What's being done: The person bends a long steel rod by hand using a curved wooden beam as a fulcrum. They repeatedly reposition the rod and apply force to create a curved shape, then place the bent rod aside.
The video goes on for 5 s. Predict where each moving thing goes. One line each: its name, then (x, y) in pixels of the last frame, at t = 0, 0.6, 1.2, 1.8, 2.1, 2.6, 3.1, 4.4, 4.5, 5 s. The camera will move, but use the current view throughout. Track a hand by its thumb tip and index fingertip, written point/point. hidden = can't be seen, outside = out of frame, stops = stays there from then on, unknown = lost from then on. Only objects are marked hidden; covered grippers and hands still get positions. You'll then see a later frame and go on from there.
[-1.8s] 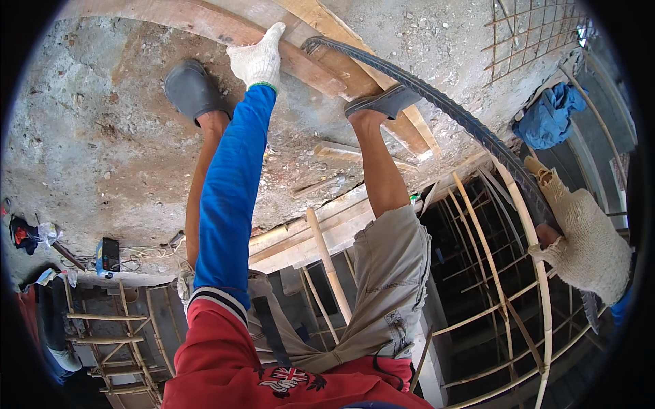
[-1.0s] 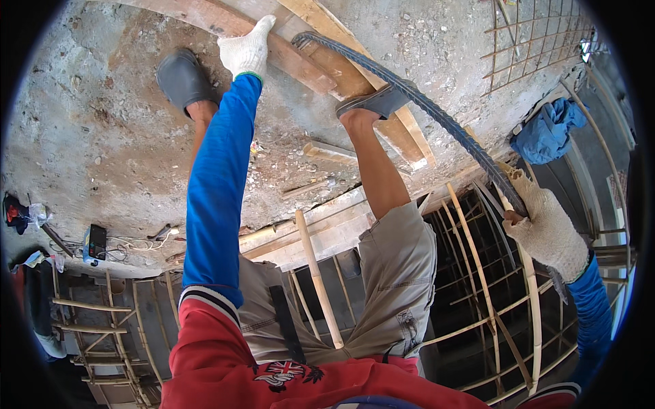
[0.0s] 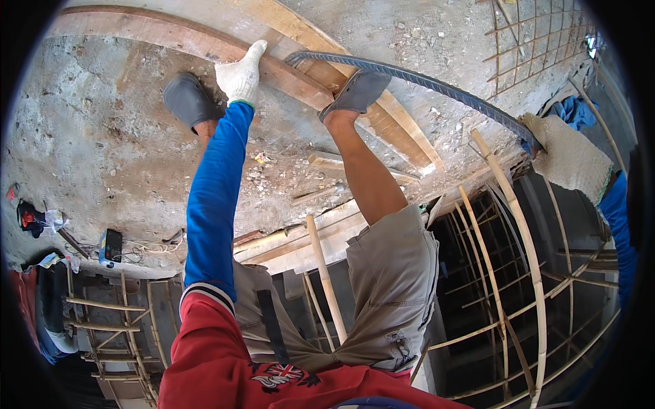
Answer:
hooked steel rebar crowbar: (461, 96) (458, 96) (422, 158) (456, 58) (443, 88) (337, 194) (432, 128) (363, 174) (382, 164) (450, 64)
long reddish wooden beam: (189, 39) (184, 33) (184, 30) (174, 33) (173, 31) (170, 25) (170, 27) (177, 30) (187, 25) (176, 33)
left hand: (262, 42)/(243, 45) (255, 34)/(220, 55) (218, 8)/(178, 44) (210, 15)/(174, 51) (216, 12)/(179, 42) (222, 13)/(186, 39) (225, 14)/(188, 41) (230, 10)/(184, 43) (235, 10)/(188, 42) (222, 17)/(180, 49)
right hand: (537, 137)/(523, 109) (537, 148)/(524, 119) (484, 265)/(493, 228) (544, 96)/(532, 75) (524, 150)/(519, 130) (347, 286)/(371, 237) (492, 233)/(489, 157) (390, 285)/(407, 278) (416, 274)/(434, 266) (528, 105)/(500, 61)

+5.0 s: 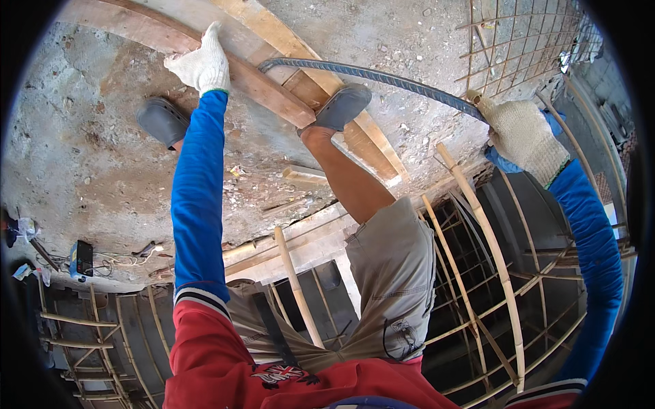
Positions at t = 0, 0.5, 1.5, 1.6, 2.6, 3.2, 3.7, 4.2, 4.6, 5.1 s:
hooked steel rebar crowbar: (430, 92) (425, 70) (371, 182) (373, 180) (413, 86) (354, 192) (391, 202) (420, 163) (357, 203) (420, 106)
long reddish wooden beam: (169, 37) (166, 40) (171, 34) (170, 35) (166, 39) (189, 39) (197, 44) (197, 46) (205, 50) (190, 43)
left hand: (217, 26)/(170, 55) (215, 26)/(167, 57) (236, 39)/(184, 59) (235, 38)/(183, 58) (223, 35)/(166, 64) (271, 63)/(224, 74) (272, 62)/(224, 71) (273, 60)/(225, 71) (274, 66)/(217, 75) (270, 65)/(219, 74)
right hand: (497, 130)/(476, 92) (494, 93)/(475, 72) (400, 248)/(410, 225) (404, 245)/(413, 221) (469, 104)/(462, 92) (373, 251)/(384, 225) (408, 250)/(412, 217) (446, 210)/(436, 181) (376, 265)/(383, 223) (476, 134)/(464, 107)

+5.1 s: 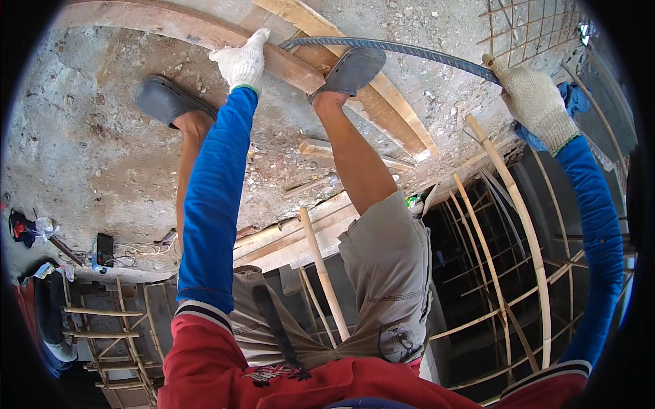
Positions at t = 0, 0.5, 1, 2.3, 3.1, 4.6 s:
hooked steel rebar crowbar: (440, 57) (440, 23) (389, 149) (436, 5) (343, 177) (402, 108)
long reddish wooden beam: (179, 24) (164, 33) (169, 22) (154, 27) (146, 12) (108, 12)
left hand: (266, 30)/(215, 49) (260, 31)/(211, 51) (265, 27)/(218, 49) outside/(144, 30) (203, 1)/(161, 30) outside/(109, 15)
right hand: (508, 86)/(490, 56) (494, 33)/(483, 21) (413, 211)/(418, 187) (495, 8)/outside (350, 252)/(355, 241) (449, 193)/(450, 164)

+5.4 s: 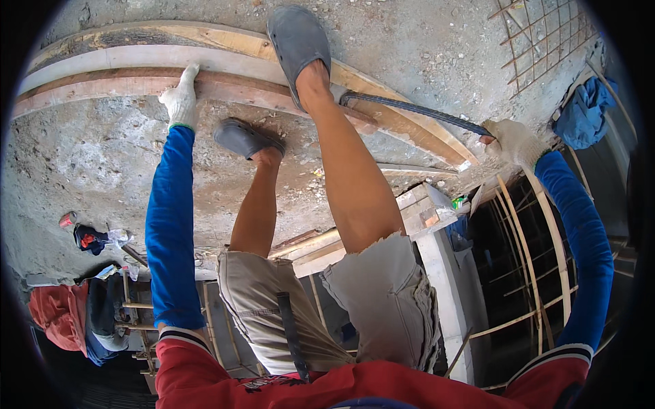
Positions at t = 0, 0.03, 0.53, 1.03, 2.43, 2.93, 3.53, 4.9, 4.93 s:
hooked steel rebar crowbar: (450, 119) (451, 118) (445, 115) (408, 183) (318, 222) (417, 130) (441, 92) (440, 84) (442, 81)
long reddish wooden beam: (179, 83) (182, 83) (187, 85) (167, 88) (190, 65) (209, 71) (223, 77) (236, 80) (234, 78)
left hand: (197, 64)/(174, 85) (197, 64)/(176, 83) (190, 70)/(180, 77) (193, 71)/(180, 81) (219, 53)/(184, 74) (219, 71)/(206, 91) (332, 95)/(300, 108) stops
right hand: (485, 142)/(488, 134) (486, 142)/(489, 134) (476, 124)/(480, 116) (426, 227)/(428, 229) (304, 274)/(337, 242) (449, 189)/(443, 154) (489, 130)/(462, 106) (494, 108)/(481, 91) (496, 104)/(482, 85)

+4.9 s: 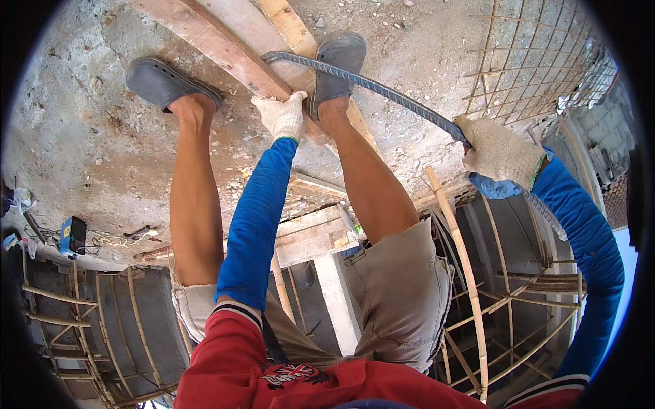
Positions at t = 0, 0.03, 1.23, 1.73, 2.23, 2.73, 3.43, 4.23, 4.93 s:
hooked steel rebar crowbar: (430, 115) (432, 112) (428, 107) (433, 86) (435, 82) (422, 123) (371, 168) (374, 166) (410, 98)
long reddish wooden beam: (210, 39) (210, 35) (175, 22) (174, 18) (168, 12) (182, 15) (189, 12) (198, 21) (194, 31)
left hand: (305, 90)/(265, 93) (306, 91)/(265, 94) outside/(163, 26) outside/(169, 22) outside/(171, 20) outside/(173, 22) outside/(183, 15) outside/(183, 4) outside/(161, 19)
right hand: (473, 148)/(464, 131) (475, 145)/(466, 127) (462, 121)/(459, 111) (461, 102)/(457, 90) (461, 100)/(459, 88) (443, 159)/(448, 141) (380, 224)/(399, 199) (389, 215)/(401, 193) (446, 120)/(443, 108)

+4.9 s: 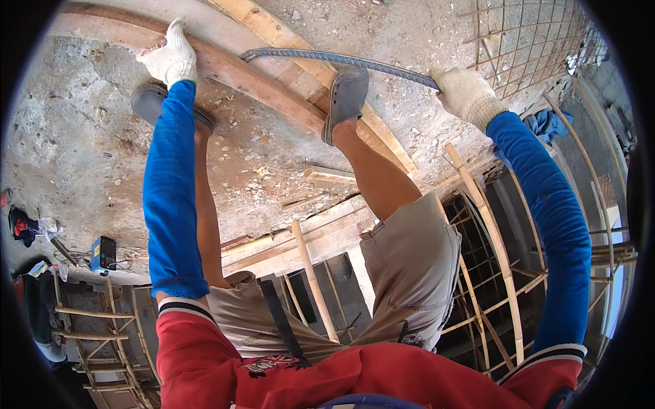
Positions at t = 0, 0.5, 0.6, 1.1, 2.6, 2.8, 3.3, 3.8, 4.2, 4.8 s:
hooked steel rebar crowbar: (404, 74) (340, 196) (323, 202) (364, 190) (387, 114) (375, 139) (222, 76) (129, 33) hidden outside
long reddish wooden beam: (179, 50) (187, 44) (187, 45) (189, 46) (170, 47) (168, 41) (106, 26) stops
left hand: (184, 17)/(147, 46) (182, 14)/(156, 30) (186, 12)/(154, 34) (189, 11)/(149, 39) (182, 21)/(164, 29) (187, 26)/(178, 28) (138, 133)/(135, 134) (92, 156)/(94, 161) (66, 123)/(90, 126) unknown
right hand: (446, 90)/(440, 78) (331, 245)/(342, 227) (316, 254)/(333, 232) (375, 236)/(388, 218) (417, 135)/(418, 123) (408, 185)/(414, 172) (256, 155)/(277, 106) (155, 111)/(183, 37) unknown

